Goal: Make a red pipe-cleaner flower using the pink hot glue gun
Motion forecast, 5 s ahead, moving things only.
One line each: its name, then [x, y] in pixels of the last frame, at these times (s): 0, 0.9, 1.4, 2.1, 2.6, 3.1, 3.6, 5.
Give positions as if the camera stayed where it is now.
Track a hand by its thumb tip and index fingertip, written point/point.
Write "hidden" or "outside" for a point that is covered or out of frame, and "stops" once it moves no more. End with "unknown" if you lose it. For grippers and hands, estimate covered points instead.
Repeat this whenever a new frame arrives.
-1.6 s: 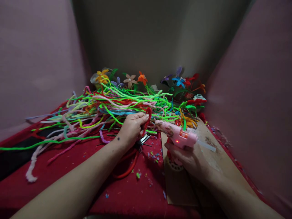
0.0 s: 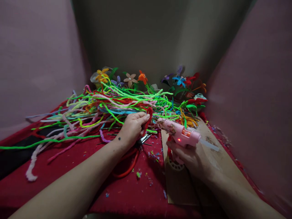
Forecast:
pink hot glue gun: [182, 134] [182, 134] [184, 132] [186, 130] [193, 123] [214, 147] [222, 157] [222, 157]
red pipe-cleaner petal: [149, 116] [149, 116] [151, 117] [153, 118] [154, 117] [152, 115] hidden [160, 123]
red pipe-cleaner petal: [170, 146] [170, 146] [170, 146] [170, 146] [170, 146] [170, 146] [171, 147] [167, 125]
right hand: [171, 141]/[164, 122] [172, 141]/[164, 124] [170, 139]/[164, 121] [175, 137]/[168, 130] [181, 132]/[177, 117] [213, 151]/[218, 151] [172, 140]/[170, 139] [166, 125]/[165, 127]

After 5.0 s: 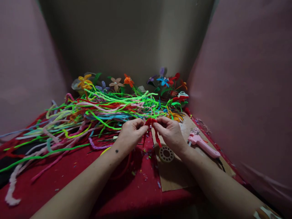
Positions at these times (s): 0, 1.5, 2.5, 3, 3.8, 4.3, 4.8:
left hand: [149, 127]/[146, 132] [149, 127]/[149, 131] [147, 126]/[147, 129] [150, 123]/[147, 122] [145, 122]/[145, 123] [146, 125]/[147, 125] [145, 125]/[146, 126]
right hand: [154, 124]/[153, 126] [153, 124]/[148, 126] [147, 129]/[146, 135] [149, 132]/[151, 140] [150, 128]/[151, 128] [151, 131]/[154, 129] [151, 129]/[155, 129]

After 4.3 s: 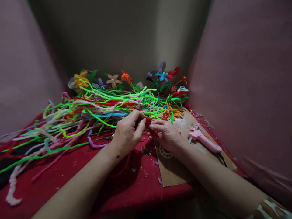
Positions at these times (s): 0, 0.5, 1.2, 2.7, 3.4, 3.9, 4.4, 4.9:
red pipe-cleaner petal: [146, 122] [147, 121] [153, 118] [152, 122] [153, 123] [152, 124] [151, 124] [148, 122]
red pipe-cleaner petal: [149, 123] [149, 122] [154, 119] [152, 122] [152, 123] [151, 124] [150, 125] [148, 122]
right hand: [150, 128]/[153, 125] [150, 126]/[154, 125] [157, 121]/[158, 123] [155, 125]/[156, 124] [155, 126]/[156, 125] [155, 128]/[155, 127] [153, 129]/[154, 128] [151, 128]/[151, 127]

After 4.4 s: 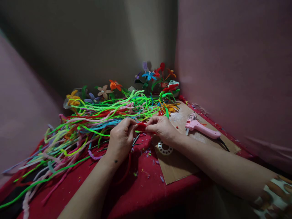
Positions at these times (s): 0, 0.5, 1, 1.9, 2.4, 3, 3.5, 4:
red pipe-cleaner petal: [140, 127] [137, 125] [137, 120] [149, 132] [146, 133] [144, 136] [141, 139] [141, 139]
red pipe-cleaner petal: [143, 127] [140, 125] [140, 120] [151, 132] [148, 134] [147, 135] [144, 137] [144, 137]
red pipe-cleaner petal: hidden hidden hidden hidden hidden [131, 119] [141, 123] [138, 122]
red pipe-cleaner petal: hidden hidden hidden hidden hidden [135, 121] [144, 125] [147, 121]
left hand: [137, 126]/[137, 128] [134, 123]/[134, 124] [144, 127]/[143, 131] [150, 139]/[147, 142] [146, 133]/[147, 133] [137, 122]/[140, 126] [146, 130]/[151, 130] [143, 127]/[143, 128]
right hand: [146, 130]/[147, 129] [144, 130]/[144, 129] [140, 129]/[145, 126] [159, 115]/[155, 115] [157, 110]/[155, 111] [145, 129]/[135, 131] [144, 123]/[144, 124] [148, 123]/[150, 122]

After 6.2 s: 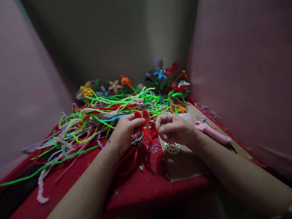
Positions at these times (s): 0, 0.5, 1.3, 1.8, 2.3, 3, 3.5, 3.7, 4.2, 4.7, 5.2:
pink hot glue gun: [211, 132] [211, 132] [211, 132] [211, 132] [204, 128] [205, 126] [177, 98] [165, 104] [162, 114] stops
red pipe-cleaner petal: [138, 116] [147, 121] [141, 120] [148, 121] [146, 118] [147, 119] [143, 116] [140, 115] stops
red pipe-cleaner petal: [146, 117] [154, 122] [162, 121] [164, 130] stops
left hand: [147, 120]/[146, 121] [157, 124]/[156, 128] [149, 118]/[148, 124] [154, 126]/[156, 125] [152, 123]/[154, 126] [153, 124]/[154, 124] [149, 120]/[150, 121] [145, 117]/[146, 121] [144, 118]/[143, 122] stops
right hand: [158, 132]/[158, 131] [154, 124]/[156, 129] [165, 121]/[159, 114] [180, 122]/[175, 119] [209, 132]/[207, 123] [208, 132]/[204, 123] [177, 102]/[171, 111] [164, 108]/[166, 120] [160, 121]/[165, 129] [161, 122]/[167, 131] [161, 122]/[168, 130]

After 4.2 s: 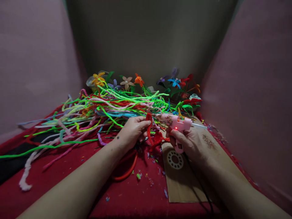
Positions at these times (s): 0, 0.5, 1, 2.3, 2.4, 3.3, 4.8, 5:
right hand: [171, 130]/[174, 140] [172, 132]/[176, 143] [172, 132]/[177, 143] [171, 132]/[176, 143] [171, 132]/[176, 142] [170, 133]/[171, 140] [170, 133]/[172, 142] [170, 133]/[169, 137]

